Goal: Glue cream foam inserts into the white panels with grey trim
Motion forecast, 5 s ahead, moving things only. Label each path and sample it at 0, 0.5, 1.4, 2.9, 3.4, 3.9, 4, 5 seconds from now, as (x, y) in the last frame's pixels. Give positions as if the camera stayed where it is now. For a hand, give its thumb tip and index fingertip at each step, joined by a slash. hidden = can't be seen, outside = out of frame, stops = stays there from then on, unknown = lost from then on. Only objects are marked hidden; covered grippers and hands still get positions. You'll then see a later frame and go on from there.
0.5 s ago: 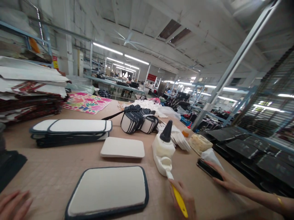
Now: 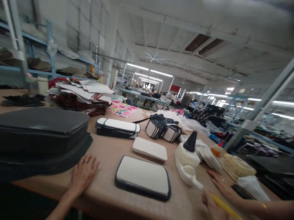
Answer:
yellow-handled glue brush: (220, 204) (185, 162) (139, 119) hidden (161, 134) (149, 132) (151, 134) (160, 141)
white panel with grey trim: (122, 125) (122, 125) (123, 117) (146, 180) (144, 175) stops
left hand: (94, 165)/(97, 159) (100, 133)/(100, 129) (112, 112)/(111, 110) (120, 168)/(127, 164) (138, 147)/(143, 148) (139, 147)/(142, 149) (139, 147)/(142, 149) (134, 142)/(136, 144)
right hand: (209, 184)/(205, 175) (169, 151)/(168, 146) (133, 118)/(137, 118) unknown

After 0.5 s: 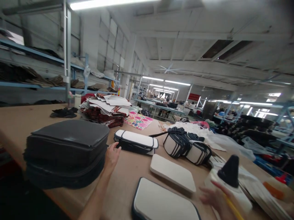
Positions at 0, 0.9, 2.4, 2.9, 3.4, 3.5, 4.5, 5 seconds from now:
yellow-handled glue brush: (232, 206) (158, 133) hidden (188, 155) (171, 150) (173, 151) (186, 163) (176, 151)
white panel with grey trim: (139, 139) (141, 130) (171, 214) (167, 206) stops
left hand: (119, 147)/(119, 142) (131, 125)/(130, 123) (140, 194)/(147, 189) (159, 168)/(165, 169) (159, 167)/(164, 170) (159, 167)/(164, 170) (153, 160)/(156, 163) (156, 160)/(157, 163)
right hand: (202, 182)/(199, 173) (152, 131)/(156, 131) unknown

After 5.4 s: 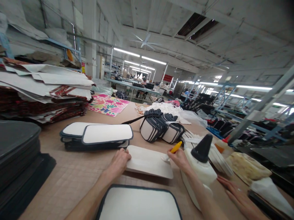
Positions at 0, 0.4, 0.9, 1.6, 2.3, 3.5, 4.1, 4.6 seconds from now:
yellow-handled glue brush: (175, 149) (191, 159) (182, 171) (214, 168) outside outside outside outside
cream foam insert: (149, 161) (149, 161) (151, 158) (154, 147) outside outside outside outside
left hand: (127, 161)/(129, 163) (156, 180)/(154, 172) (153, 166)/(154, 167) (107, 159)/(109, 139) outside/(114, 212) outside/(114, 214) outside/(111, 212) outside/(122, 209)
right hand: (168, 151)/(169, 153) (183, 149)/(177, 141) (175, 169)/(172, 157) (185, 160)/(188, 139) outside/(189, 202) outside/(180, 202) outside/(179, 204) unknown

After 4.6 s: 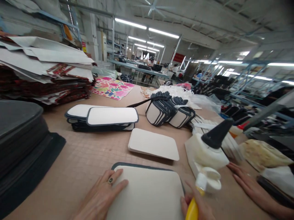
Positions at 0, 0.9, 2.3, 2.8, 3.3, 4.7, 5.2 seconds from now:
yellow-handled glue brush: (194, 208) (193, 205) (176, 203) (143, 212) (163, 169) outside (212, 182)
cream foam insert: (147, 194) (148, 195) (137, 207) (153, 208) (127, 188) hidden hidden
white panel with grey trim: (113, 116) (113, 116) (113, 116) (113, 116) (113, 116) (149, 200) (149, 188)
left hand: (104, 211)/(127, 183) (112, 200)/(128, 182) (99, 213)/(111, 193) (117, 206)/(132, 184) (106, 146)/(108, 132) (109, 200)/(116, 183) (140, 159)/(145, 151)

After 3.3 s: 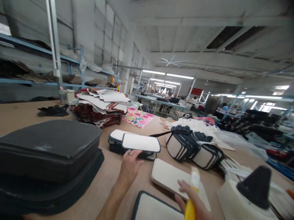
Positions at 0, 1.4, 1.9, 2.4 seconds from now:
yellow-handled glue brush: (192, 200) outside outside hidden
white panel with grey trim: (141, 143) outside outside outside
left hand: (141, 166)/(142, 154) (144, 217)/(146, 205) (168, 186)/(172, 180) (166, 183)/(172, 179)
right hand: (171, 184)/(173, 175) outside (230, 210)/(227, 190) unknown

